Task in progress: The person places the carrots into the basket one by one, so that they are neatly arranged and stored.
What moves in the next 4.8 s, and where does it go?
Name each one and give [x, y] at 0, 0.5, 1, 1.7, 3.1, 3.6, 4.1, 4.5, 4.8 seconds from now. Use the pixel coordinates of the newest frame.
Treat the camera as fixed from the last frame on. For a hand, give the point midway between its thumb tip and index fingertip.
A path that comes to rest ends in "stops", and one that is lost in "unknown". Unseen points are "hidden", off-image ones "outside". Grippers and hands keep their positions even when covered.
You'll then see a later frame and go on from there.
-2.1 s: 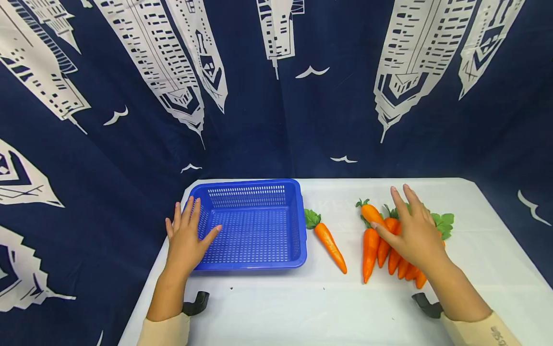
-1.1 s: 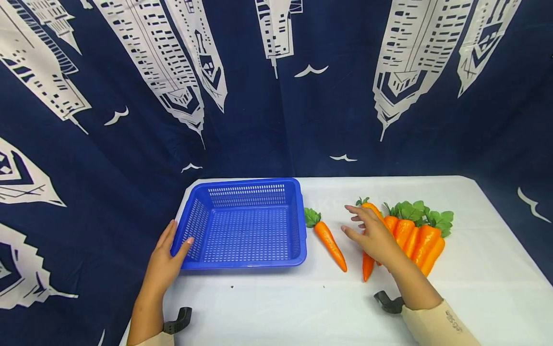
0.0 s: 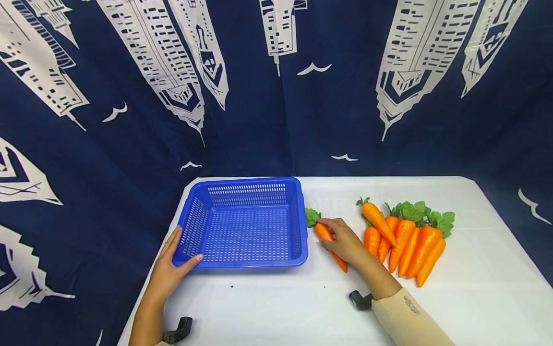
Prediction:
blue plastic basket: [245, 225] [245, 225] [253, 228] [265, 233] [275, 239] stops
orange carrot with green leaves: [329, 242] [335, 238] [339, 224] [316, 212] [266, 232] [267, 240] [272, 245] stops
right hand: [325, 230] [335, 221] [336, 204] [314, 191] [266, 215] [267, 226] [271, 231] [270, 230] [270, 225]

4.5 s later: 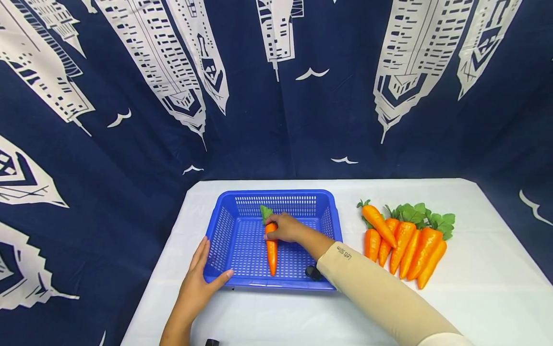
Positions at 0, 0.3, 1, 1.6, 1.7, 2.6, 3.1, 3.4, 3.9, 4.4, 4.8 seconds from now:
light orange carrot with small leaves: [379, 224] [379, 224] [379, 224] [379, 224] [379, 224] [379, 224] [379, 224] [370, 213] [371, 214] [376, 218] [379, 218]
right hand: [271, 232] [270, 227] [275, 193] [314, 176] [319, 175] [362, 187] [370, 199] [372, 203] [373, 207] [377, 204] [381, 193]

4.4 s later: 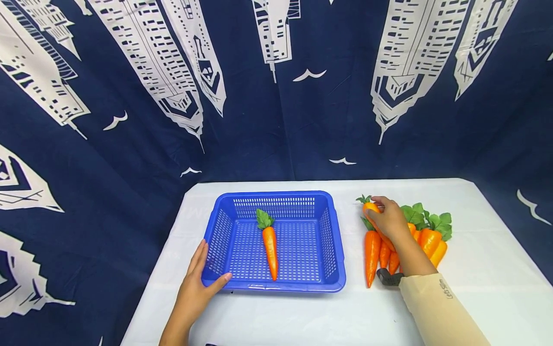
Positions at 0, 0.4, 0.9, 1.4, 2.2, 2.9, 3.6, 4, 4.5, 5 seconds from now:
light orange carrot with small leaves: [375, 219] [378, 220] [373, 213] [362, 208] [327, 206] [288, 216] [282, 238] [282, 245] stops
right hand: [375, 204] [379, 194] [376, 186] [362, 180] [326, 178] [290, 194] [284, 221] [285, 229] [285, 231] [285, 212]

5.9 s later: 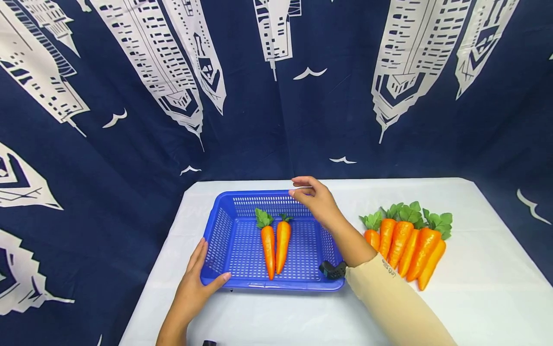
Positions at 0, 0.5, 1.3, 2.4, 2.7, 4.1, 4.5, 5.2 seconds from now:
orange carrot with green leaves: [372, 241] [372, 241] [372, 241] [373, 257] [371, 258] [369, 246] [365, 234] [328, 220]
right hand: [297, 186] [329, 180] [369, 200] [373, 228] [369, 232] [371, 222] [370, 206] [333, 193]

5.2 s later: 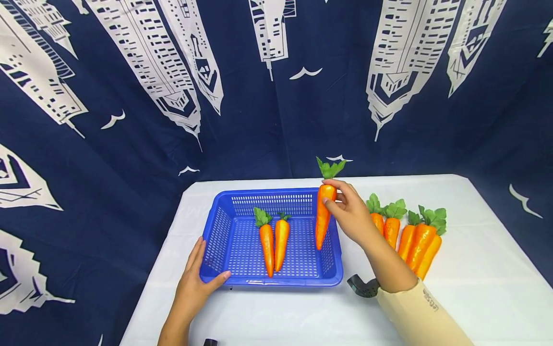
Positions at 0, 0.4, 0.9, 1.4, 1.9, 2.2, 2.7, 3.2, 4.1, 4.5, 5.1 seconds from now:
orange carrot with green leaves: [323, 215] [302, 212] [281, 214] [274, 222] [274, 231] [273, 238] [272, 245] stops
right hand: [329, 190] [308, 191] [284, 195] [276, 203] [276, 214] [276, 220] [278, 228] [277, 226] [292, 186] [315, 174] [361, 174]

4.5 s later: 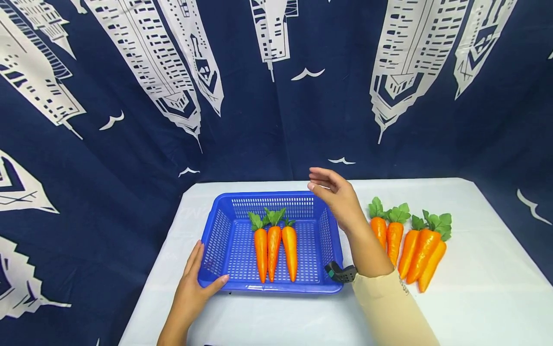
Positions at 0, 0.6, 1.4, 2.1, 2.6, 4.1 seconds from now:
orange carrot with green leaves: [379, 234] [379, 234] [379, 234] [377, 244] [374, 244] [360, 225]
right hand: [316, 177] [364, 177] [381, 206] [376, 214] [367, 222] [367, 200]

